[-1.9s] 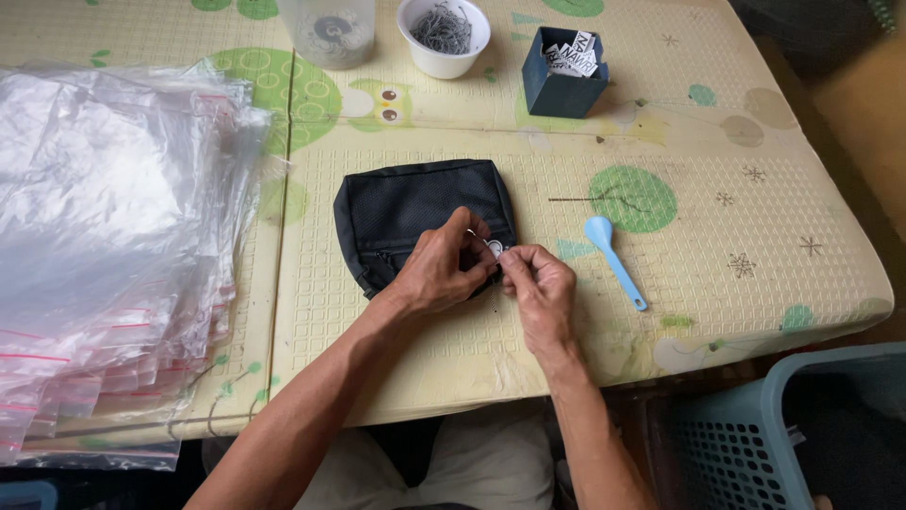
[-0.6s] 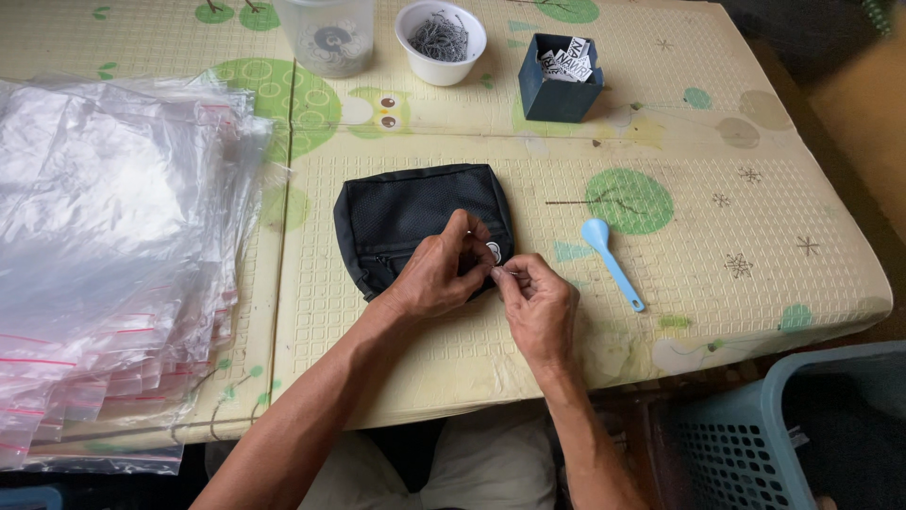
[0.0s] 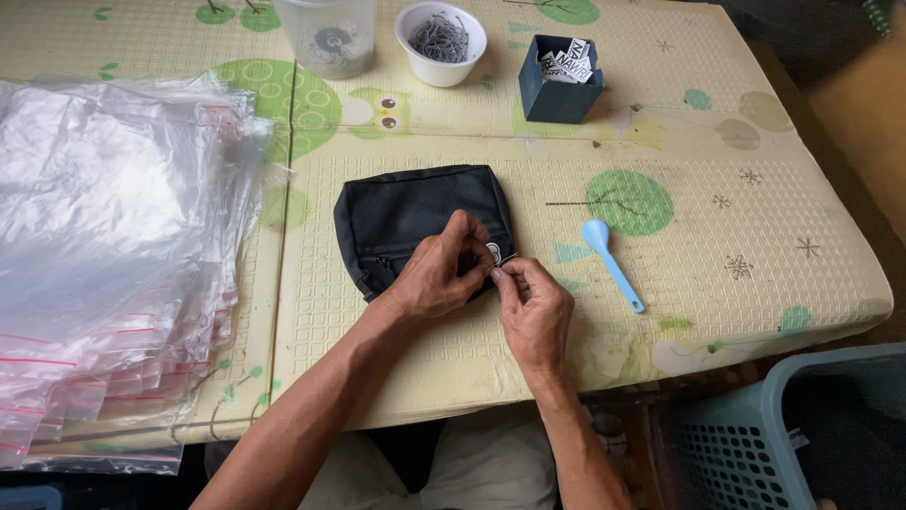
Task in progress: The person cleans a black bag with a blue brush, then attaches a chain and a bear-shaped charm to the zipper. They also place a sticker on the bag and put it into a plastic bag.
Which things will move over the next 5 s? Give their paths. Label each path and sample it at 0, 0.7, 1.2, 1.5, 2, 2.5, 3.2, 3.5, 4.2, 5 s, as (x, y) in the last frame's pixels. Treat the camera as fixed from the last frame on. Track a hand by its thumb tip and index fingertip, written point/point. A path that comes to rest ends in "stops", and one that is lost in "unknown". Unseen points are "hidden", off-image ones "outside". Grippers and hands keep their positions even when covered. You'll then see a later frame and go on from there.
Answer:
black zippered pouch: (423, 231) (423, 231) (424, 228) (428, 228) (425, 229) (424, 226) (426, 211) (426, 203) stops
bear-shaped charm tag: (488, 254) (489, 254) (483, 248) (485, 249) (488, 253) (473, 262) (470, 253) (470, 250) stops
left hand: (486, 273)/(486, 240) (486, 271)/(489, 242) (492, 273)/(492, 253) (490, 272)/(490, 236) (503, 281)/(499, 245) (472, 249)/(476, 245) (498, 282)/(474, 235) (498, 275)/(476, 229) stops
right hand: (497, 267)/(500, 274) (498, 276)/(492, 274) (501, 272)/(494, 270) (500, 269)/(488, 272) (503, 266)/(493, 274) (497, 281)/(492, 286) (595, 83)/(592, 86) (583, 48)/(593, 49) (558, 59)/(565, 59) (614, 36)/(611, 40)

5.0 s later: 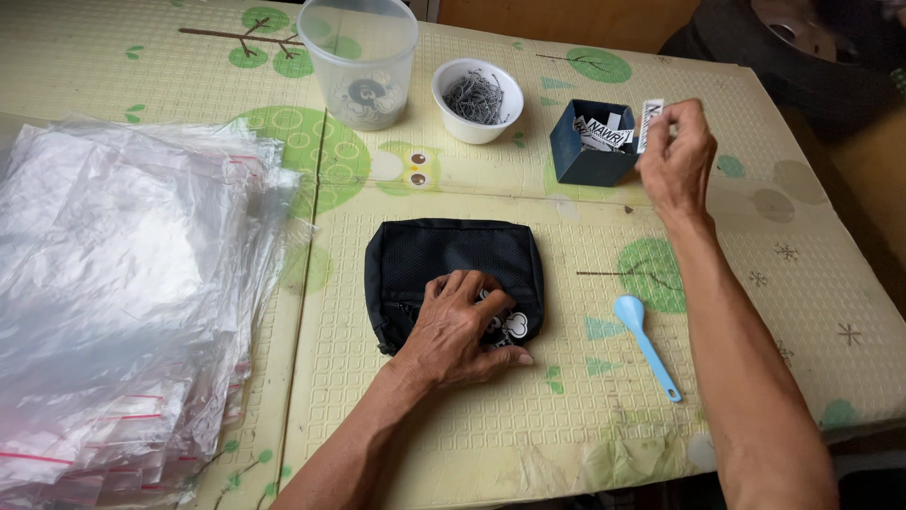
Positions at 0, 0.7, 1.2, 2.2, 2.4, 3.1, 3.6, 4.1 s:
black zippered pouch: (454, 279) (455, 279) (458, 296) (451, 308) (451, 308) (451, 308) (451, 308) (440, 302)
bear-shaped charm tag: (500, 324) (500, 323) (477, 349) stops
white NAWRI sticker: (650, 125) (591, 103) (520, 213) (438, 274) (442, 280) (448, 271) (445, 277) (437, 274)
dark blue box of stickers: (593, 146) (574, 107) (581, 115) stops
left hand: (528, 362)/(506, 311) (531, 362)/(508, 309) (444, 265)/(428, 244) (427, 285)/(430, 270) (430, 283)/(434, 277) (449, 276)/(438, 254) (420, 280)/(420, 265) (373, 263)/(377, 252)
right hand: (661, 120)/(657, 123) (594, 110)/(592, 114) (530, 208)/(525, 196) (460, 272)/(452, 261) (460, 270)/(455, 257) (453, 267)/(443, 255) (464, 271)/(461, 269) (485, 261)/(481, 254)

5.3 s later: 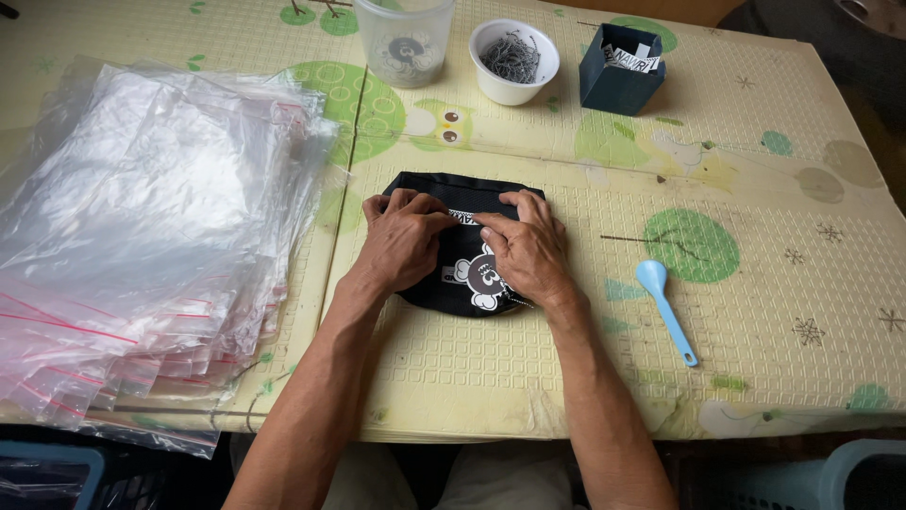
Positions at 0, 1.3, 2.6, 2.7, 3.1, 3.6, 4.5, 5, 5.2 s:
black zippered pouch: (464, 244) (490, 247) (493, 244) (493, 243) (484, 255) stops
bear-shaped charm tag: (486, 275) (515, 286) stops
white NAWRI sticker: (463, 218) (485, 221) stops
clear zip plastic bag: hidden hidden (150, 202) (159, 190) (220, 172) (369, 262) (345, 311) (350, 313) (356, 310)
left hand: (435, 238)/(453, 229) (409, 209)/(407, 199) (125, 154)/(117, 177) (125, 138)/(126, 163) (228, 132)/(221, 145) (331, 199)/(322, 224) (347, 392)/(220, 352) (394, 351)/(380, 331) (362, 352)/(364, 329)
right hand: (486, 232)/(478, 219) (558, 216)/(571, 203) (559, 216)/(573, 209) (557, 217)/(572, 209) (516, 208)/(532, 189) (428, 288)/(434, 287) (405, 322)/(438, 303) (384, 329)/(433, 308) (400, 318)/(429, 307)

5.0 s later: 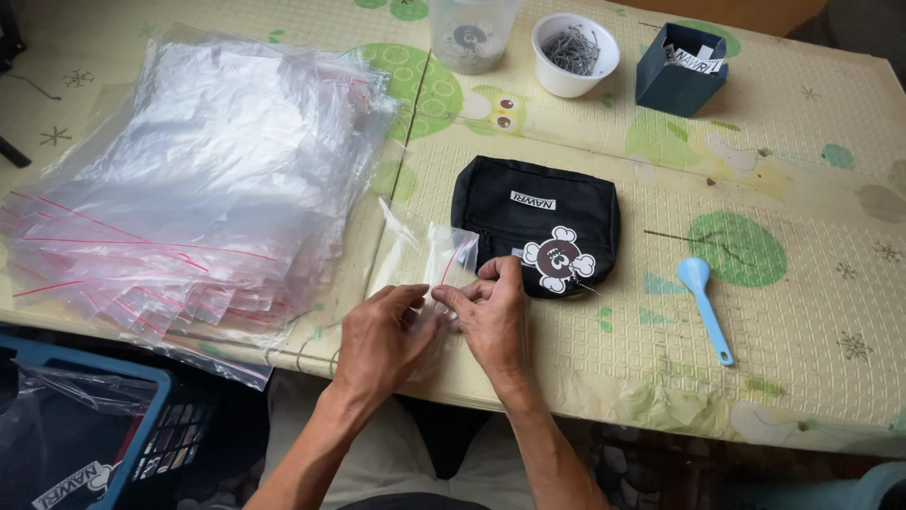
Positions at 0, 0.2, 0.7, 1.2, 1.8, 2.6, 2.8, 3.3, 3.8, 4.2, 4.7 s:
black zippered pouch: (537, 227) (537, 227) (537, 227) (536, 228) (580, 246) (556, 220) (551, 215) stops
bear-shaped charm tag: (558, 259) (558, 259) (558, 259) (558, 258) (607, 271) (588, 238) (584, 231) (573, 248) (579, 246) (581, 244) (573, 245)
white NAWRI sticker: (532, 201) (532, 201) (532, 201) (534, 201) (582, 216) (558, 192) stops
clear zip plastic bag: (403, 269) (410, 267) (414, 247) (423, 183) (436, 171) (425, 167) stops
left hand: (440, 309)/(429, 290) (412, 306)/(416, 284) (405, 282)/(415, 276) (439, 194)/(444, 178) (463, 203)/(481, 191) (457, 205)/(478, 168) (463, 209)/(484, 174) (461, 215)/(484, 177) (457, 215)/(481, 181) (453, 217)/(480, 181) (456, 228)/(483, 181)
right hand: (433, 287)/(479, 275) (449, 279)/(476, 274) (510, 262)/(529, 256) (597, 234)/(612, 238) (653, 259)/(665, 246) (623, 229)/(633, 217) (616, 222)/(629, 213) (573, 224)/(607, 195) (486, 241)/(480, 215) (486, 227)/(484, 203) (477, 235)/(469, 218)

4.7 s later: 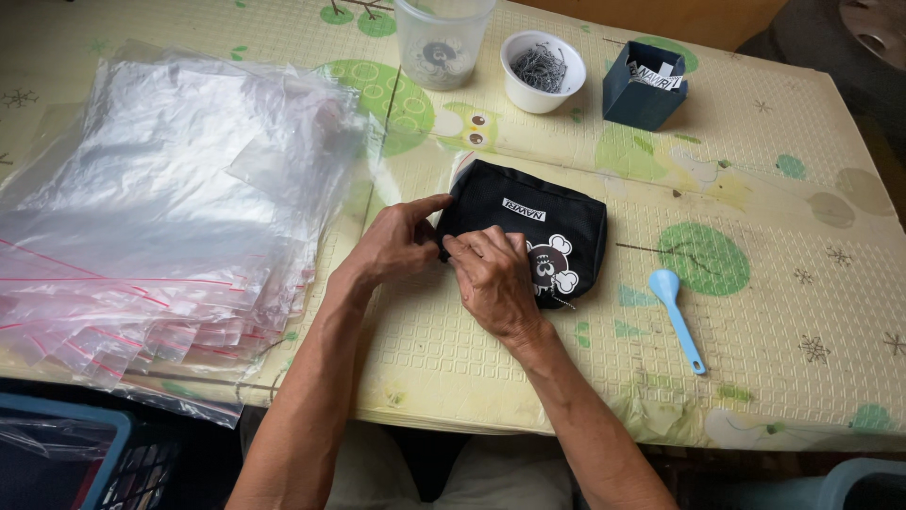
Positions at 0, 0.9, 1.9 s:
right hand: (451, 258)/(442, 241) (451, 251)/(452, 240) (574, 240)/(599, 218)

